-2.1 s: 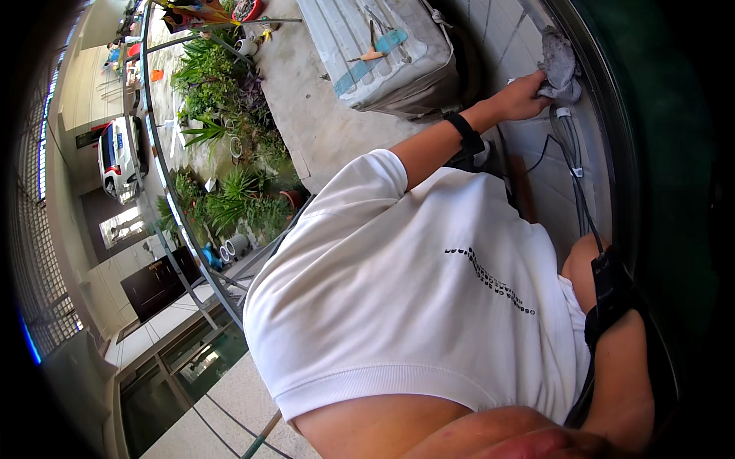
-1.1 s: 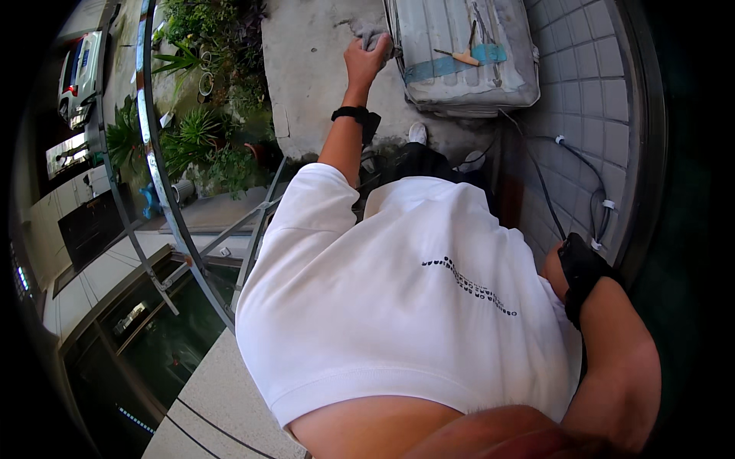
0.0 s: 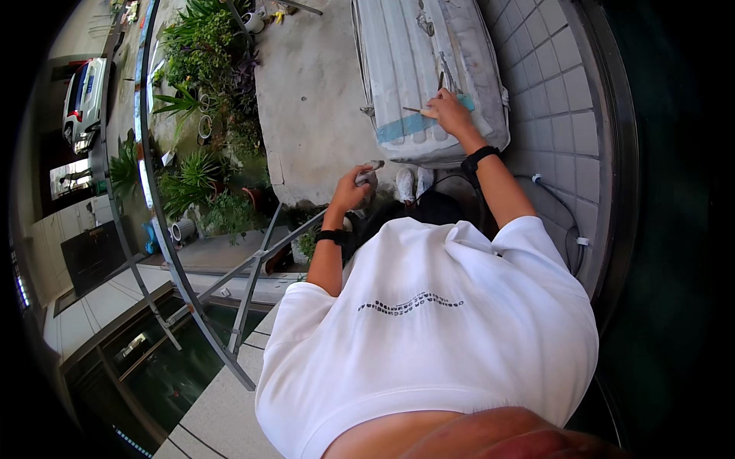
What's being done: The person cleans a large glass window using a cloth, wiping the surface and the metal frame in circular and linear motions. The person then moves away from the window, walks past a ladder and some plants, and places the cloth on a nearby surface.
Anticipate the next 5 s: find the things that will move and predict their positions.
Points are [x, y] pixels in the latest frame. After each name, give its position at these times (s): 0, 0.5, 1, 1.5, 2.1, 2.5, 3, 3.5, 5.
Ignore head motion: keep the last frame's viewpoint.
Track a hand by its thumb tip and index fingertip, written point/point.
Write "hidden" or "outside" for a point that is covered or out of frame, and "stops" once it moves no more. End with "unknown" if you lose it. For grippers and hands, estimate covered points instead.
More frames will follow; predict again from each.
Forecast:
grey cloth: [366, 180] [361, 170] [341, 152] [325, 151] [302, 133] [196, 147] [179, 159] [212, 115] outside
small wooden-handled tool: [427, 112] [426, 113] [417, 103] [420, 101] [435, 114] [401, 111] [328, 110] hidden hidden
left hand: [367, 185]/[370, 168] [360, 177]/[363, 161] [341, 153]/[345, 138] [325, 154]/[329, 140] [298, 128]/[286, 112] [182, 150]/[178, 147] [163, 178]/[168, 158] [196, 120]/[189, 115] [219, 6]/[218, 6]
right hand: [435, 109]/[430, 104] [437, 110]/[430, 106] [433, 116]/[432, 105] [437, 113]/[435, 103] [450, 121]/[449, 111] [447, 89]/[453, 79] [243, 107]/[233, 93] [216, 92]/[227, 101] outside

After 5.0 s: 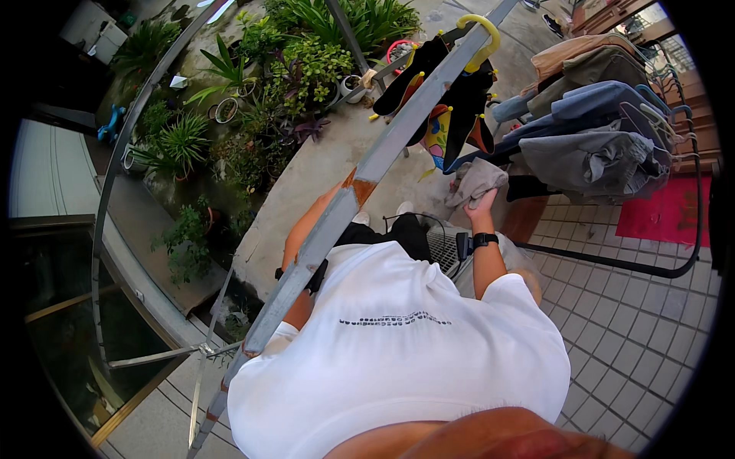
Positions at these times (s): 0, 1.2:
grey cloth: [475, 182] [488, 71]
left hand: [359, 206]/[357, 184] [455, 123]/[431, 98]
right hand: [496, 176]/[474, 164] [505, 63]/[488, 57]

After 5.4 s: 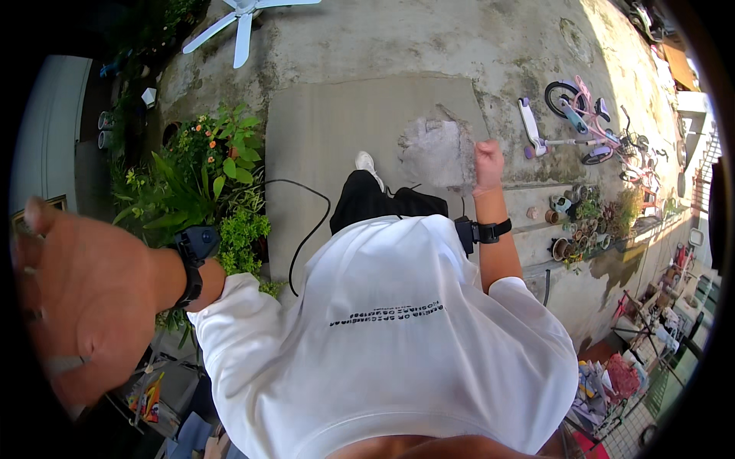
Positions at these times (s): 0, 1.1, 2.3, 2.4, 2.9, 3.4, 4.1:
grey cloth: [436, 154] outside outside outside hidden hidden hidden
right hand: [467, 145]/[468, 130] outside outside outside outside outside unknown

